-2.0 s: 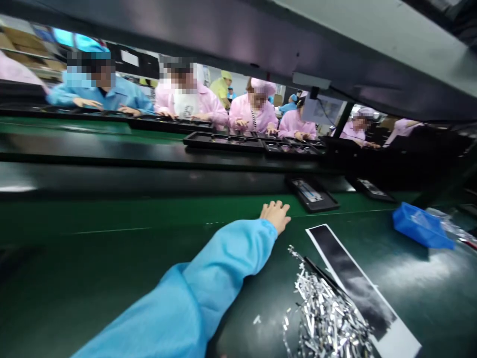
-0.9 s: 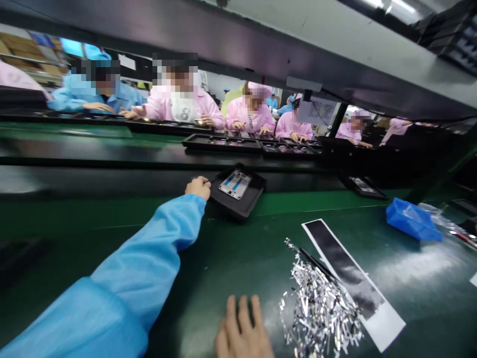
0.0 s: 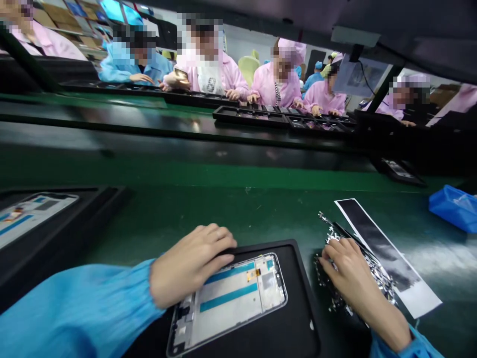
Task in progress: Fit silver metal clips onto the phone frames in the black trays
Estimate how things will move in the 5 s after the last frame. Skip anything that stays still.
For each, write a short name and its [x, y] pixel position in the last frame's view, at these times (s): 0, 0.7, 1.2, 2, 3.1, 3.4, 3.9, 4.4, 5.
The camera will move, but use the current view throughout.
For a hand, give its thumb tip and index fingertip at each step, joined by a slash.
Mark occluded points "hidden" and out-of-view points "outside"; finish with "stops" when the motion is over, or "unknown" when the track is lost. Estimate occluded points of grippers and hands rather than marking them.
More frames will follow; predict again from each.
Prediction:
black tray with phone frame: [227, 303] [256, 329] stops
small silver metal clip: hidden hidden [326, 248] [331, 251] [313, 290] [271, 257] [256, 265] hidden hidden
left hand: [233, 254]/[237, 255] [317, 258]/[312, 257] [328, 255]/[326, 259] [330, 253]/[330, 261] [326, 301]/[311, 295] [268, 266]/[267, 269] [248, 268]/[253, 275] [266, 280]/[264, 290] [270, 279]/[266, 289]
right hand: [323, 255]/[326, 264] [325, 257]/[320, 264] [335, 244]/[328, 246] [336, 248]/[335, 254] unknown

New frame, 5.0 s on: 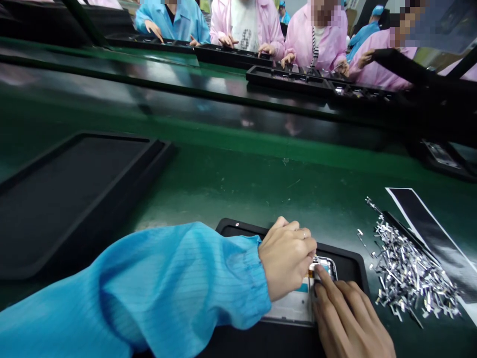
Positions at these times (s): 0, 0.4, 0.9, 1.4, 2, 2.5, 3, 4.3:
left hand: [314, 256]/[309, 264] [315, 254]/[309, 262] [313, 254]/[308, 264] [313, 254]/[308, 266] [318, 256]/[319, 255] [310, 256]/[308, 263] [302, 257]/[305, 265] [285, 245]/[287, 239]
right hand: [328, 310]/[312, 289] [327, 309]/[313, 287] [329, 308]/[314, 283] [331, 306]/[315, 283] [333, 305]/[316, 283] [334, 302]/[318, 281] [332, 302]/[312, 278] [325, 296]/[304, 273]

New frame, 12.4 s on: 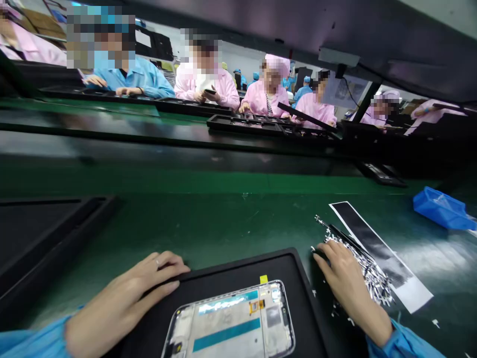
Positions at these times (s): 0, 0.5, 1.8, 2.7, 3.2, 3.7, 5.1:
black tray with phone frame: [224, 320] [240, 335] stops
small silver metal clip: hidden [311, 252] [321, 259] [349, 299] [260, 282] hidden hidden
left hand: [175, 282]/[191, 275] [278, 272]/[278, 274] [316, 261]/[319, 264] [353, 313]/[344, 304] [254, 283]/[255, 290] [256, 289]/[257, 297] [259, 291]/[259, 290]
right hand: [317, 254]/[316, 255] [308, 248]/[313, 253] [326, 256]/[324, 269] [358, 289]/[352, 299] unknown

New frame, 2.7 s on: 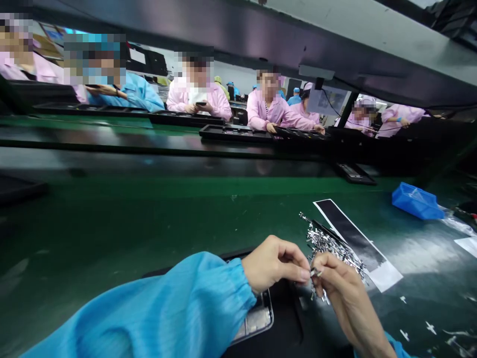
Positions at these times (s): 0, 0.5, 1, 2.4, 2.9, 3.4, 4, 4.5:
small silver metal clip: [314, 272] [242, 269] hidden hidden hidden hidden hidden [240, 273]
left hand: [313, 280]/[309, 276] [236, 270]/[238, 276] [240, 278]/[241, 285] [242, 279]/[242, 278] [242, 279]/[242, 280] [246, 274]/[246, 279] [238, 271]/[238, 284] [237, 272]/[235, 282]

